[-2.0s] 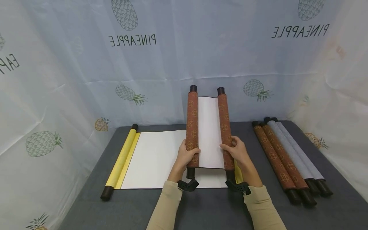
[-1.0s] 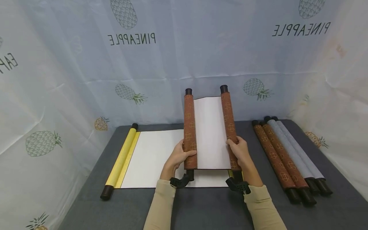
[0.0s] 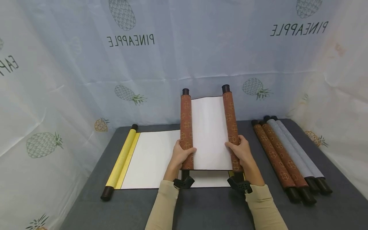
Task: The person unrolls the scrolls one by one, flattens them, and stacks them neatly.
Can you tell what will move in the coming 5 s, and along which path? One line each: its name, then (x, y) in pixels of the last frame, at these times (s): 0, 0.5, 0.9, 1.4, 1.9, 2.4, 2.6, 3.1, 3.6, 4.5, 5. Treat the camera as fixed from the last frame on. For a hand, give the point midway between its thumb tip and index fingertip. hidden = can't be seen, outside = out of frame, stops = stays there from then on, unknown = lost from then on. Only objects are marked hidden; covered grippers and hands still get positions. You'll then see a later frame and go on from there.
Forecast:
left hand: (190, 144) (188, 145) (183, 142) (184, 141) (183, 142) (181, 143) (179, 144) (172, 144) (171, 141) (170, 143) (166, 140)
right hand: (232, 141) (233, 140) (238, 139) (238, 139) (238, 140) (240, 140) (239, 140) (239, 140) (240, 139) (244, 140) (242, 141)

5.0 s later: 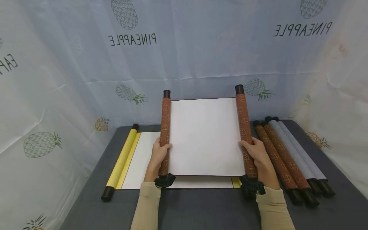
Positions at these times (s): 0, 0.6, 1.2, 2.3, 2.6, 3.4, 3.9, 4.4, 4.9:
left hand: (167, 140) (165, 140) (164, 142) (161, 140) (161, 140) (159, 141) (159, 142) (155, 140) (154, 140)
right hand: (244, 142) (247, 140) (252, 139) (252, 139) (256, 139) (255, 140) (261, 141) stops

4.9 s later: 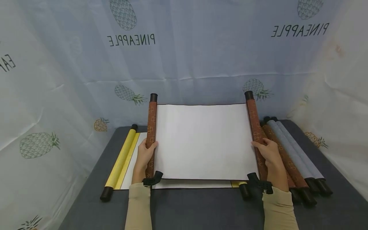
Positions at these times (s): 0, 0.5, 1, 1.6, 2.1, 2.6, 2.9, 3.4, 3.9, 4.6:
brown patterned scroll: (204, 142) (203, 142) (204, 142) (204, 143) (204, 144) (207, 143) (205, 141) (204, 142) (202, 144) (193, 151)
left hand: (153, 140) (153, 142) (150, 143) (147, 142) (144, 140) (149, 141) (144, 140) (139, 137) (136, 137) (129, 144)
right hand: (261, 140) (261, 141) (264, 141) (267, 140) (269, 138) (268, 143) (270, 141) (269, 140) (269, 140) (258, 145)

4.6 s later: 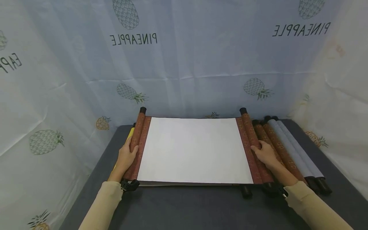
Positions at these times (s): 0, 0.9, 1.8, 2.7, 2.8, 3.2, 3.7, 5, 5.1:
brown patterned scroll: (194, 149) (190, 154) stops
brown patterned scroll: (283, 156) (283, 156) (283, 156) (283, 156) (283, 156) (283, 156) (283, 156) (270, 154) (269, 154)
left hand: (131, 142) (130, 148) (132, 151) (139, 149) (143, 149) (156, 153) (165, 153) (172, 153) (173, 153)
right hand: (258, 144) (251, 146) (248, 152) (260, 151) (265, 149) unknown

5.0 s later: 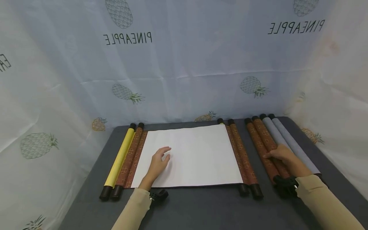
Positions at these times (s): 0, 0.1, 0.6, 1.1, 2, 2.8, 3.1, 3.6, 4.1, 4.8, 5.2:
brown patterned scroll: (270, 153) (270, 153) (270, 148) (245, 145) (211, 140) (202, 141) (200, 142) (199, 141) (200, 141) (202, 142) (203, 142)
left hand: (169, 153) (170, 153) (174, 151) (178, 148) (197, 143) (202, 151) (199, 149) (193, 146) (191, 144) (196, 145) (194, 147)

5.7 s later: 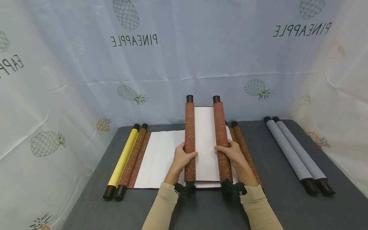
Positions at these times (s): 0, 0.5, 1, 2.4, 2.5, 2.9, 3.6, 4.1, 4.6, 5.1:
left hand: (194, 149) (189, 145) (190, 146) (186, 145) (185, 145) (186, 147) (183, 147) (181, 146) (179, 146) (178, 148)
right hand: (220, 145) (221, 144) (222, 145) (228, 145) (227, 144) (228, 145) (229, 149) (234, 147) (234, 144) (235, 143)

